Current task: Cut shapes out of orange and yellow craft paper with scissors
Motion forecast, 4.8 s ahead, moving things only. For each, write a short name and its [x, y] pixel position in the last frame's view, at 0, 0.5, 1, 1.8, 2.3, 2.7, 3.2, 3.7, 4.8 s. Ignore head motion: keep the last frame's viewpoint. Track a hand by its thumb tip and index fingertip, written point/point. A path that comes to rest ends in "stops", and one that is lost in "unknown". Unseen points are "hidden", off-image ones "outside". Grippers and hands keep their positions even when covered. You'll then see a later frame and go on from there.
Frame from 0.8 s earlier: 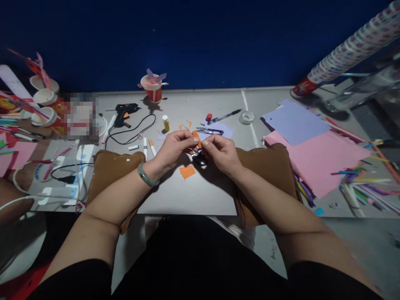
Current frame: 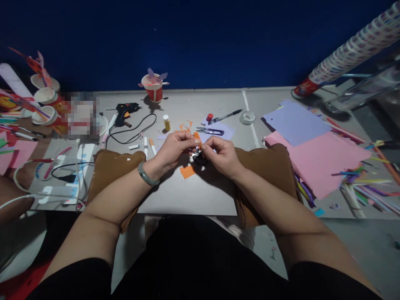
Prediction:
black-handled scissors: [197, 158] [197, 158] [197, 158] [197, 158] [197, 158] [197, 158] [196, 155] [196, 155] [197, 147]
narrow orange paper strip: [198, 138] [197, 137] [196, 139] [197, 143] [196, 144] [198, 137] [189, 127] [179, 116] [171, 111]
left hand: [205, 141]/[194, 144] [204, 140]/[195, 145] [202, 137]/[197, 143] [201, 136]/[198, 144] [202, 132]/[196, 142] [205, 141]/[196, 145] [191, 129]/[186, 131] [181, 118]/[176, 121] [170, 108]/[168, 114]
right hand: [198, 145]/[206, 153] [198, 146]/[203, 153] [197, 146]/[207, 155] [197, 148]/[206, 156] [196, 149]/[204, 156] [199, 143]/[205, 151] [198, 156]/[202, 155] [207, 157]/[205, 155] [206, 158]/[198, 162]

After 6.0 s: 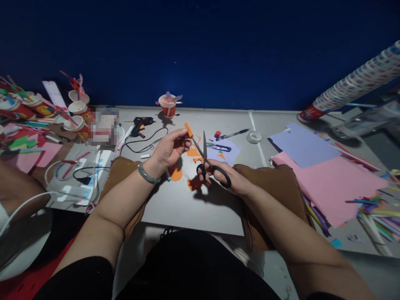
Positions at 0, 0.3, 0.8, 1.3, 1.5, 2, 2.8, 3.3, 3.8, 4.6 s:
black-handled scissors: [206, 163] [207, 162] [209, 159] [210, 157] [210, 157] [210, 159] [211, 160] [211, 157] [234, 148] [231, 149]
narrow orange paper strip: [189, 130] [191, 131] [196, 136] [196, 135] [196, 135] [196, 136] [196, 136] [200, 140] [208, 152] [207, 157]
left hand: [188, 130]/[186, 134] [192, 131]/[187, 136] [200, 136]/[193, 140] [199, 135]/[193, 141] [200, 135]/[193, 140] [200, 136]/[193, 140] [200, 137]/[193, 141] [204, 140]/[195, 144] [210, 152]/[204, 157] [210, 158]/[208, 149]
right hand: [212, 172]/[203, 173] [214, 170]/[201, 172] [220, 166]/[206, 171] [221, 161]/[207, 173] [220, 159]/[207, 174] [215, 161]/[212, 177] [216, 161]/[213, 176] [219, 158]/[212, 177] [214, 158]/[220, 158] [208, 160]/[221, 157]

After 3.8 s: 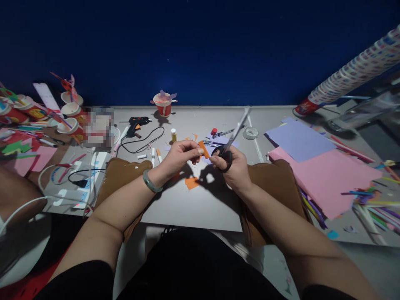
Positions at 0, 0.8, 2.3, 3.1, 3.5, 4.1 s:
black-handled scissors: [229, 145] [227, 146] [207, 157] stops
narrow orange paper strip: [204, 150] [203, 155] [196, 143] stops
left hand: [205, 150]/[200, 155] [206, 156]/[204, 147] [200, 144]/[193, 146] stops
right hand: [209, 156]/[216, 156] [204, 158]/[217, 154] [196, 171]/[205, 162] [196, 168]/[205, 167] stops

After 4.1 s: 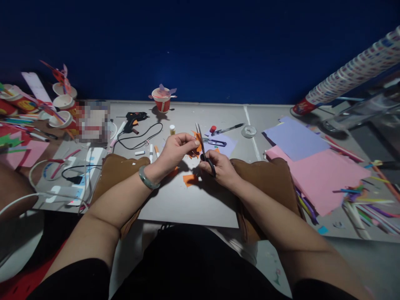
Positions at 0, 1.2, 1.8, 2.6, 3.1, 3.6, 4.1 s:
black-handled scissors: [204, 153] [205, 153] [205, 153] [205, 152] [237, 143] [237, 150] [225, 144]
narrow orange paper strip: [198, 141] [198, 140] [198, 140] [197, 141] [208, 156] [213, 178] [204, 163]
left hand: [203, 142]/[195, 145] [202, 142]/[196, 145] [201, 142]/[196, 145] [202, 141]/[195, 144] [213, 157]/[204, 161] [219, 179]/[211, 178] [209, 158]/[203, 161]
right hand: [195, 163]/[205, 164] [197, 161]/[207, 164] [196, 161]/[209, 164] [197, 161]/[211, 163] [212, 152]/[219, 146] [217, 174]/[217, 158] [206, 160]/[215, 151]

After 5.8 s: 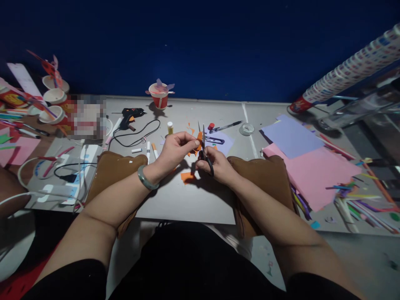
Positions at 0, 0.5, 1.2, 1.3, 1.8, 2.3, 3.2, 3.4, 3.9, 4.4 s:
black-handled scissors: [204, 151] [204, 150] [204, 150] [204, 150] [204, 150] [204, 150] [205, 150] [206, 148] [229, 138] [228, 141]
narrow orange paper strip: [200, 139] [200, 139] [200, 138] [199, 138] [199, 139] [199, 139] [198, 140] [198, 140] [202, 148] [205, 159]
left hand: [200, 142]/[196, 145] [200, 142]/[196, 145] [201, 141]/[196, 144] [201, 142]/[196, 145] [201, 140]/[195, 144] [201, 140]/[196, 144] [200, 140]/[195, 144] [200, 141]/[195, 144] [203, 148]/[199, 150] [205, 157]/[202, 159]
right hand: [194, 163]/[203, 160] [193, 162]/[205, 161] [192, 162]/[204, 161] [192, 162]/[204, 161] [194, 159]/[206, 161] [194, 158]/[206, 162] [196, 157]/[210, 160] [196, 156]/[210, 160] [207, 146]/[217, 144] [205, 150]/[218, 146]

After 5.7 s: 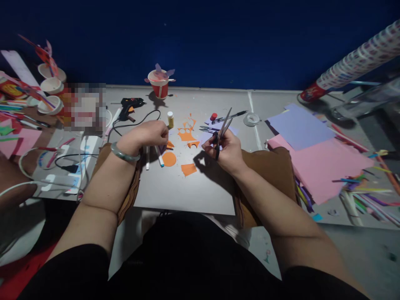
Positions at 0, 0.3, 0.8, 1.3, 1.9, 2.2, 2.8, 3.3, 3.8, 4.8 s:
black-handled scissors: [219, 137] [217, 139] [214, 140] [212, 141] [218, 134] [222, 132] [223, 132] [225, 132] [227, 133] [232, 132]
narrow orange paper strip: [168, 136] [167, 139] [167, 137] [165, 137] [160, 138] stops
squarish orange paper piece: [188, 169] [188, 169] [188, 169] [188, 169] [188, 169] [191, 169] [199, 161] [201, 137] [205, 139] [207, 140]
left hand: [163, 144]/[164, 142] [162, 143]/[162, 141] [162, 138]/[160, 139] [161, 136]/[159, 138] [188, 161]/[186, 158] [185, 169]/[187, 165] [195, 166]/[198, 161] [202, 144]/[198, 134] [208, 145]/[202, 139] [208, 144]/[202, 141]
right hand: [202, 146]/[216, 141] [201, 147]/[215, 143] [200, 148]/[213, 144] [199, 149]/[212, 146] [200, 144]/[215, 141] [203, 139]/[216, 137] [203, 137]/[215, 137] [201, 143]/[214, 137] [203, 141]/[216, 137] [207, 137]/[219, 135]

